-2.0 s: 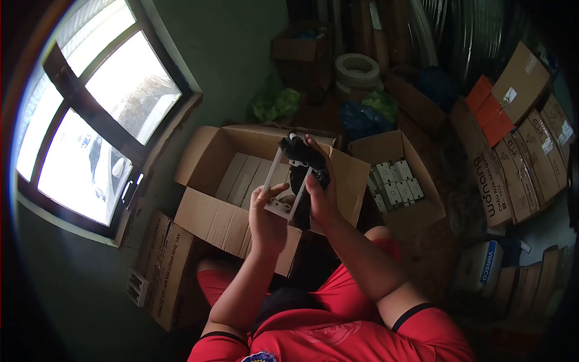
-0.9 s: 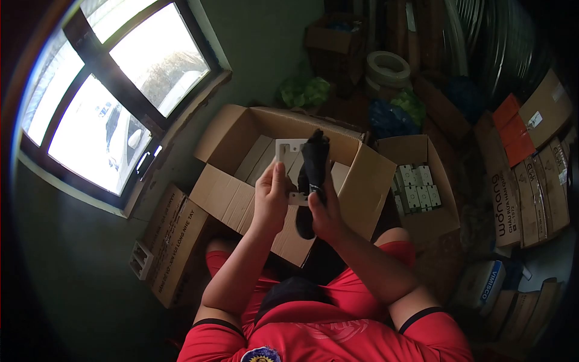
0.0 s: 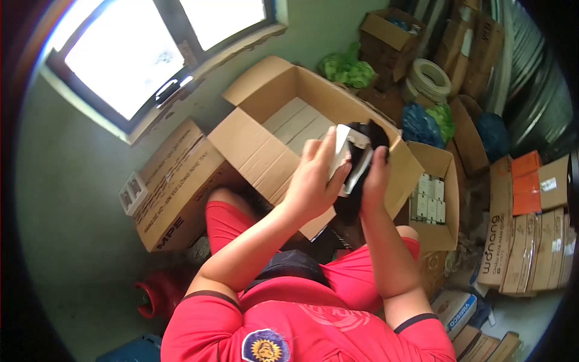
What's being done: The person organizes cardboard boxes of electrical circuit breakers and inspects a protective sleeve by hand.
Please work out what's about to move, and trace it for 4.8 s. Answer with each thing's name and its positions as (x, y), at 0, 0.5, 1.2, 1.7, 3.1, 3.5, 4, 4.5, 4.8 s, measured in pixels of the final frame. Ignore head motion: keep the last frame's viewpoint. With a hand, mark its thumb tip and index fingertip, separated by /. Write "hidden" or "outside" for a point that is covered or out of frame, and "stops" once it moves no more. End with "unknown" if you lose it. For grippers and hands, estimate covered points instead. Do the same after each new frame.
black cloth: (365, 154) (347, 169) (369, 167) (362, 163) (358, 169) (359, 171) (352, 173) stops
white plastic switch frame: (351, 160) (331, 181) (155, 171) (147, 170) stops
left hand: (350, 172)/(331, 128) (314, 209)/(340, 155) (163, 180)/(153, 161) (150, 179)/(152, 170) (151, 195)/(148, 194) (151, 194)/(149, 194) (141, 200)/(132, 203) (142, 207)/(131, 203) (138, 205)/(131, 203)
right hand: (382, 146)/(361, 141) (362, 140)/(332, 146) (394, 142)/(371, 140) (385, 137)/(361, 137) (381, 142)/(356, 144) (380, 144)/(356, 145) (371, 144)/(349, 149) stops

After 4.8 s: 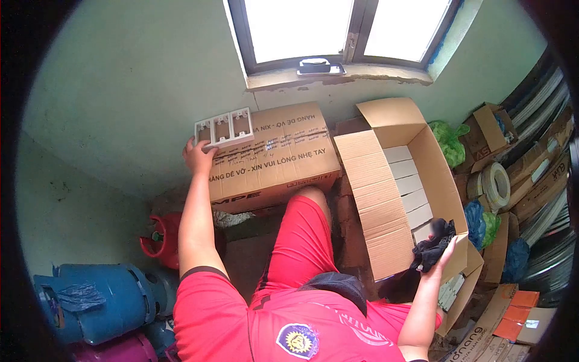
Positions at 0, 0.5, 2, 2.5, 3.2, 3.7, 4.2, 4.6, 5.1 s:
black cloth: (433, 246) (433, 246) (473, 259) (476, 264) (485, 251) (497, 245) (478, 230) (467, 230) (469, 231)
white plastic switch frame: hidden hidden hidden hidden hidden (462, 224) (438, 239) (436, 237) (445, 231)
left hand: (215, 150)/(208, 143) (215, 149)/(208, 143) (405, 268)/(427, 275) (495, 290)/(497, 285) (417, 238)/(419, 237) (470, 213)/(467, 209) (471, 199)/(462, 202) (466, 188)/(457, 211) (467, 191)/(461, 203)
right hand: (458, 235)/(441, 228) (456, 234)/(440, 227) (487, 272)/(487, 246) (489, 276)/(492, 251) (496, 260)/(503, 246) (503, 268)/(509, 236) (490, 243)/(474, 222) (479, 237)/(472, 230) (464, 249)/(476, 229)

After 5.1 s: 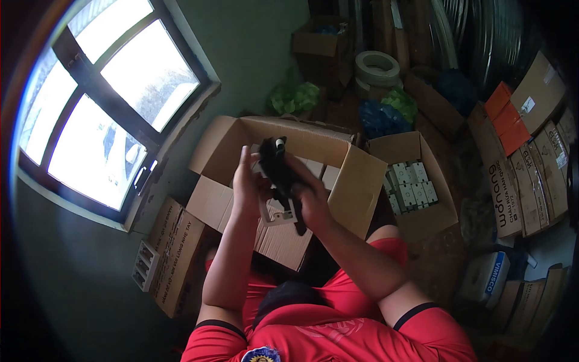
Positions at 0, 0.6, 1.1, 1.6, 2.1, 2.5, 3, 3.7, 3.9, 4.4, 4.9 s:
black cloth: (280, 172) (291, 179) (295, 196) (302, 196) (300, 193) (286, 189) (313, 168) (300, 177) (320, 185) (302, 177) (326, 184)
white plastic switch frame: (274, 193) (284, 190) (272, 188) (300, 222) (276, 210) (273, 202) (304, 205) (295, 196) (308, 212) (294, 196) (249, 220)
left hand: (245, 150)/(267, 156) (249, 157)/(264, 158) (247, 171)/(262, 170) (290, 214)/(293, 206) (266, 191)/(265, 203) (263, 187)/(269, 195) (276, 183)/(294, 192) (272, 172)/(273, 153) (289, 187)/(292, 169) (274, 179)/(270, 157) (252, 213)/(243, 188)
right hand: (297, 188)/(287, 161) (311, 184)/(312, 181) (296, 198)/(293, 171) (302, 187)/(291, 179) (305, 191)/(280, 169) (292, 199)/(286, 158) (325, 165)/(318, 168) (303, 208)/(315, 167) (323, 198)/(324, 170) (315, 194)/(313, 152) (360, 158)/(318, 150)

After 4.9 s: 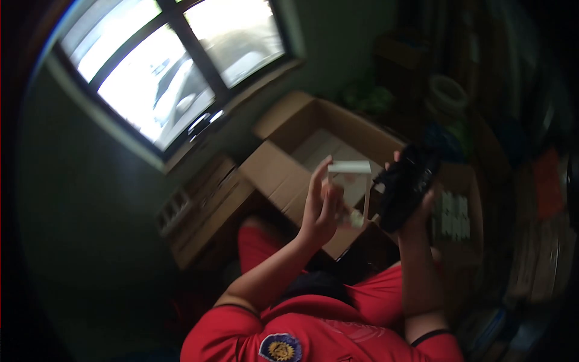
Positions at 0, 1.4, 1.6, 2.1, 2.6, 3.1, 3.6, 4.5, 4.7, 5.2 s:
black cloth: (405, 186) (386, 198) (382, 195) (383, 192) (384, 194) (379, 194) (392, 192) (445, 185) (443, 185) (440, 184)
white plastic switch frame: (349, 193) (207, 178) (201, 185) (195, 185) (190, 187) stops
left hand: (338, 189)/(332, 162) (210, 195)/(207, 164) (202, 199)/(199, 174) (202, 196)/(205, 187) (195, 195)/(200, 188) (196, 194)/(199, 187) (222, 204)/(217, 189) (212, 185)/(201, 178) (215, 178)/(203, 177) (213, 178)/(206, 181)
right hand: (441, 172)/(408, 152) (408, 170)/(387, 165) (404, 168)/(383, 168) (400, 164)/(384, 163) (401, 166)/(384, 165) (399, 163)/(381, 164) (412, 164)/(394, 159) (465, 168)/(452, 159) (463, 167)/(450, 160) (460, 165)/(446, 156)

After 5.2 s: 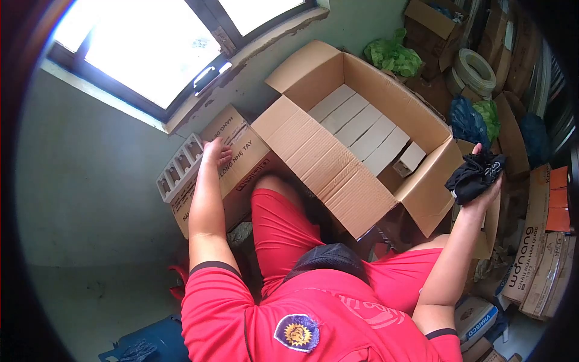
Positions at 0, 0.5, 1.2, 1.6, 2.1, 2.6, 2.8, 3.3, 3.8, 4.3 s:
black cloth: (476, 176) (475, 178) (469, 175) (471, 175) (478, 169) (490, 162) (487, 160) (499, 156) (401, 153) (412, 157)
white plastic switch frame: hidden hidden hidden hidden hidden hidden hidden (426, 156) (373, 181) (374, 185)
left hand: (220, 137)/(213, 140) (222, 136)/(211, 138) (215, 137)/(214, 138) (228, 126)/(226, 121) (406, 168)/(411, 164) (410, 161)/(411, 157) (409, 162)/(410, 159) (423, 146)/(435, 113) (389, 155)/(376, 118) (371, 165)/(378, 161)
right hand: (498, 161)/(488, 149) (498, 163)/(488, 152) (494, 158)/(484, 141) (495, 160)/(485, 142) (505, 163)/(497, 144) (512, 162)/(506, 144) (510, 160)/(503, 144) (519, 159)/(509, 134) (394, 172)/(396, 136) (417, 162)/(412, 135)

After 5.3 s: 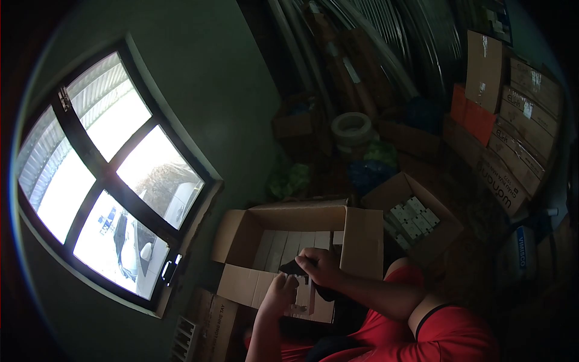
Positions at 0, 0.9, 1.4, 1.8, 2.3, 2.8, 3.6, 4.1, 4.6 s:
black cloth: (300, 270) (292, 267) (302, 259) (315, 248) (309, 258) (316, 248) (323, 246) (316, 253) (311, 268)
white plastic switch frame: (301, 294) (299, 293) (289, 274) (309, 280) (294, 266) (310, 281) (305, 263) (304, 279) (298, 288)
left hand: (296, 282)/(297, 282) (293, 272)/(294, 270) (281, 262)/(276, 250) (300, 266)/(295, 251) (288, 260)/(280, 240) (299, 273)/(294, 254) (289, 265)/(285, 258) (304, 269)/(294, 263) (298, 275)/(295, 274)
right hand: (297, 260)/(300, 264) (294, 273)/(285, 263) (305, 264)/(302, 246) (324, 261)/(315, 230) (316, 274)/(311, 239) (332, 253)/(325, 232) (314, 254)/(313, 242) (311, 267)/(303, 250) (303, 284)/(293, 260)

